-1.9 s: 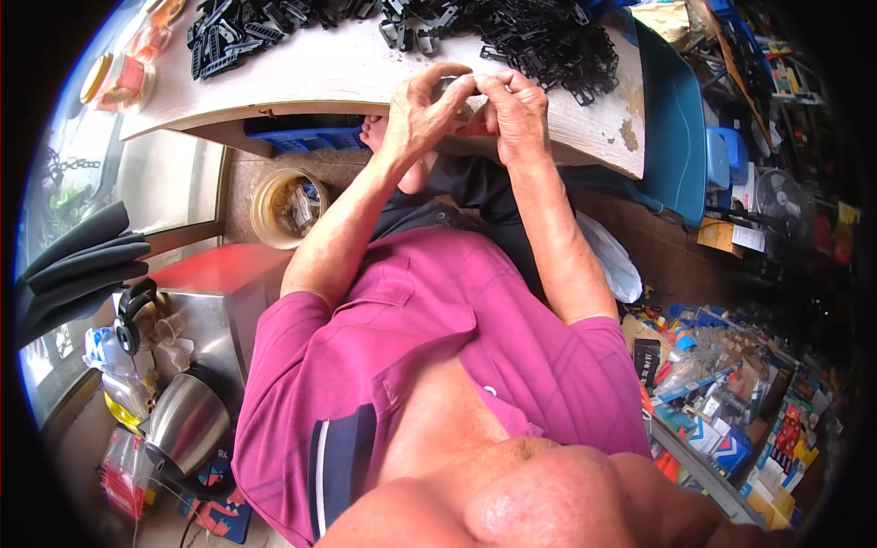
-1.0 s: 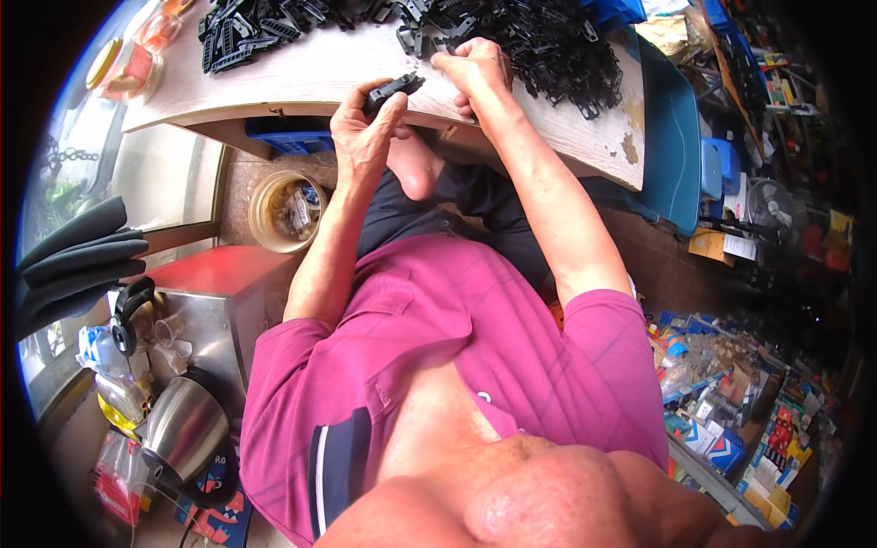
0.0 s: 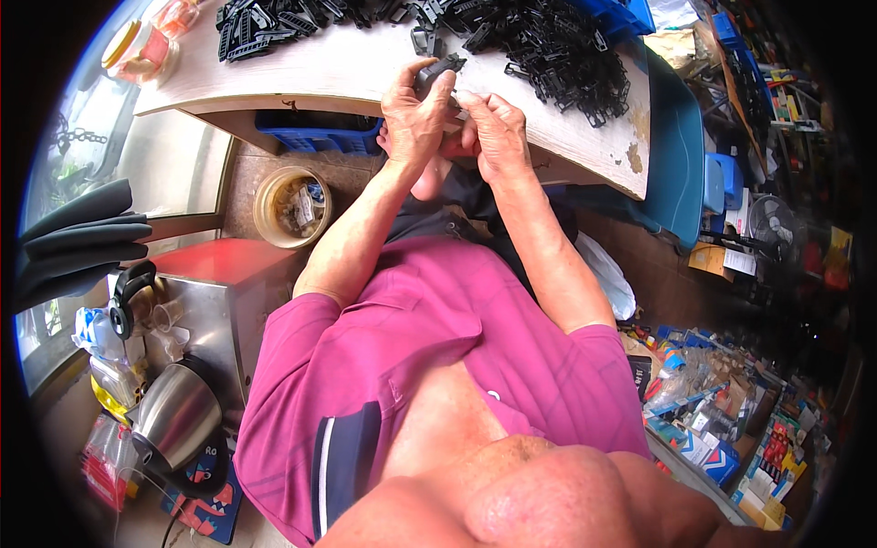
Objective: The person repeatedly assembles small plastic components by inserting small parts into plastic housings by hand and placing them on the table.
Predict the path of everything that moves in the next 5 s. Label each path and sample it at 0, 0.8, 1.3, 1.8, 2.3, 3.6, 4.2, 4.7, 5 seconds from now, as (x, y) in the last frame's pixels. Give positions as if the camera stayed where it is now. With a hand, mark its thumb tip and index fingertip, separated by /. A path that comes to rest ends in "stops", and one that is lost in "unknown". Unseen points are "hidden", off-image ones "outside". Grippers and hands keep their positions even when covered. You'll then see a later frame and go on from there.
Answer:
black plastic housing: (438, 71) (460, 105) (461, 116) (496, 126) (651, 133) hidden hidden hidden hidden
black U-shaped plastic cover: (459, 110) (487, 104) hidden hidden hidden hidden hidden hidden hidden
left hand: (452, 78)/(441, 65) (461, 118)/(460, 95) (464, 113)/(460, 109) (497, 118)/(498, 121) (510, 87)/(512, 76) (536, 80)/(531, 82) (507, 96)/(510, 87) (265, 55)/(267, 32) (305, 53)/(298, 38)
right hand: (464, 96)/(463, 105) (496, 91)/(490, 105) (486, 104)/(486, 119) (519, 117)/(511, 134) (671, 145)/(650, 152) (538, 96)/(531, 104) (539, 101)/(536, 105) (540, 108)/(538, 113) (538, 108)/(535, 113)

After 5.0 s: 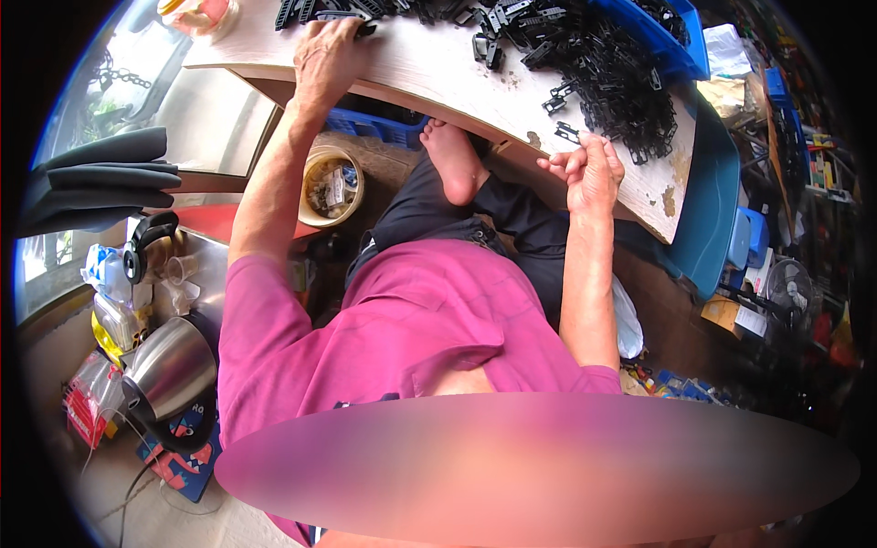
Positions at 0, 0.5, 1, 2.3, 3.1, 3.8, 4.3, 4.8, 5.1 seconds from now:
small black slotted insert: (567, 133) (568, 133) (567, 133) (544, 134) hidden hidden hidden hidden hidden
black plastic housing: (362, 29) (409, 42) (432, 60) (528, 130) (510, 127) (439, 91) (483, 80) (481, 97) (491, 120)
black U-shaped plastic cover: (493, 56) (493, 56) (493, 56) (493, 56) (493, 56) (497, 52) (506, 109) (522, 110) (518, 124)
left hand: (366, 37)/(362, 21) (418, 48)/(404, 27) (434, 63)/(428, 49) (522, 140)/(528, 126) (513, 123)/(511, 120) (447, 98)/(441, 82) (494, 91)/(488, 71) (489, 107)/(483, 88) (493, 133)/(493, 116)
right hand: (585, 135)/(582, 139) (586, 136)/(582, 139) (586, 134)/(582, 139) (565, 127)/(565, 139) (531, 118)/(535, 123) (490, 58)/(497, 68) (516, 97)/(503, 112) (541, 102)/(527, 115) (526, 111)/(518, 122)

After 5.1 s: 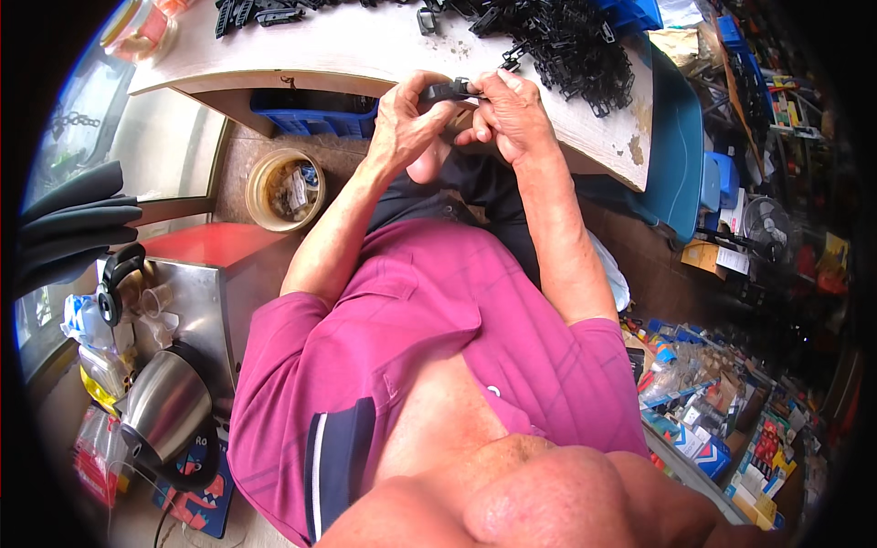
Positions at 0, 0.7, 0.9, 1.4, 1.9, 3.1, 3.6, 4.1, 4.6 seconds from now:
black plastic housing: (444, 92) (450, 104) (450, 107) (456, 110) (484, 113) hidden hidden hidden hidden
black U-shaped plastic cover: (473, 90) (466, 104) (465, 107) hidden hidden hidden hidden hidden hidden
small black slotted insert: (510, 60) (510, 60) (510, 60) (510, 60) (510, 60) (535, 74) (523, 75) (526, 75) (504, 79)
left hand: (448, 104)/(446, 88) (448, 115)/(448, 94) (450, 118)/(451, 98) (458, 105)/(454, 104) (484, 105)/(484, 109) (529, 69)/(527, 58) (528, 65)/(530, 63) (526, 56)/(510, 68) (295, 25)/(287, 3)
right hand: (479, 76)/(472, 89) (469, 89)/(468, 103) (468, 90)/(465, 103) (482, 92)/(474, 111) (511, 100)/(490, 116) (525, 83)/(521, 77) (531, 77)/(519, 77) (537, 76)/(528, 76) (523, 78)/(519, 88)

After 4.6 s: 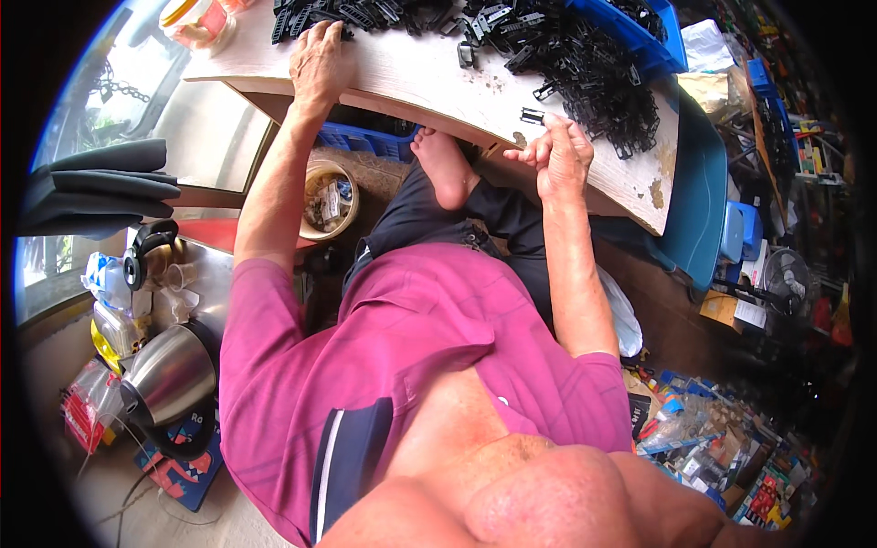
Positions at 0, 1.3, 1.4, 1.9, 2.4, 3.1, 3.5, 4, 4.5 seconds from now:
black plastic housing: (338, 33) (424, 55) (431, 59) (444, 59) (507, 106) (508, 113) (495, 115) (426, 83) (410, 82)
left hand: (349, 43)/(343, 20) (419, 60)/(421, 41) (425, 64)/(427, 44) (444, 72)/(438, 61) (500, 117)/(503, 100) (505, 125)/(510, 104) (508, 115)/(509, 108) (435, 87)/(429, 77) (420, 87)/(415, 76)
right hand: (552, 116)/(547, 126) (548, 116)/(542, 123) (547, 116)/(542, 124) (554, 112)/(550, 125) (539, 98)/(536, 108) (532, 106)/(531, 117) (520, 103)/(523, 115) (478, 74)/(496, 82) (471, 69)/(487, 75)

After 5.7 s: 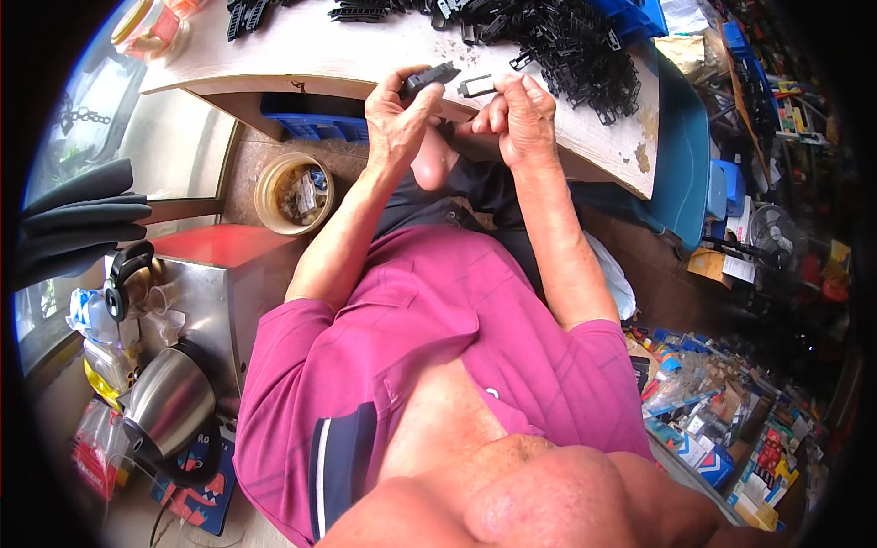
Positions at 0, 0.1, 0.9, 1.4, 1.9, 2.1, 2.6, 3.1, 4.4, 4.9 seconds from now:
black plastic housing: (430, 78) (435, 86) (460, 112) (462, 114) (463, 115) (468, 115) (495, 123) (635, 123) hidden hidden
black U-shaped plastic cover: (477, 86) (480, 84) (479, 103) (482, 105) (484, 112) (487, 111) hidden hidden hidden hidden
left hand: (439, 87)/(432, 71) (445, 96)/(439, 79) (462, 120)/(456, 102) (463, 121)/(460, 106) (468, 123)/(464, 109) (472, 115)/(470, 113) (495, 118)/(495, 120) (521, 74)/(517, 58) (541, 83)/(537, 90) (497, 78)/(492, 67)
right hand: (499, 77)/(496, 90) (502, 76)/(499, 89) (497, 90)/(497, 105) (499, 94)/(498, 107) (497, 104)/(495, 114) (500, 104)/(498, 117) (521, 122)/(502, 132) (651, 136)/(636, 163) (547, 98)/(537, 107) (545, 98)/(541, 105)

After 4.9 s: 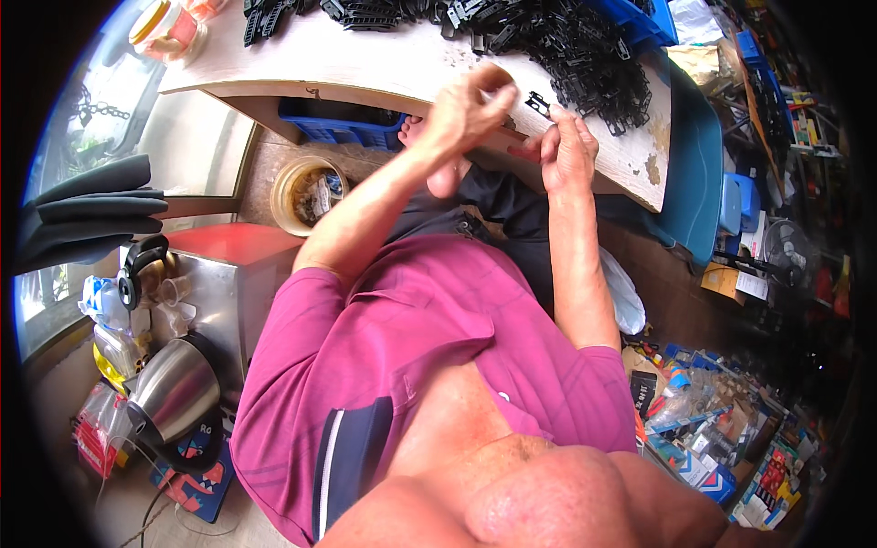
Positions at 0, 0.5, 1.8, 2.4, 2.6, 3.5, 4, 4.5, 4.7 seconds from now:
black plastic housing: hidden (385, 22) (508, 104) (507, 105) (505, 103) (436, 71) (426, 67) (447, 61) (451, 64)
black U-shaped plastic cover: hidden hidden (479, 42) (479, 42) (479, 42) (479, 42) (475, 50) (471, 58) (476, 63)
left hand: (504, 88)/(499, 77) (382, 33)/(387, 21) (503, 113)/(507, 96) (504, 114)/(509, 97) (506, 114)/(509, 97) (440, 68)/(438, 63) (436, 74)/(428, 59) (455, 66)/(448, 53) (460, 69)/(454, 56)
right hand: (553, 108)/(548, 114) (554, 111)/(550, 116) (537, 100)/(537, 110) (530, 98)/(533, 110) (528, 97)/(531, 108) (496, 75)/(500, 81) (468, 50)/(473, 51) (474, 71)/(473, 80) (475, 75)/(474, 85)

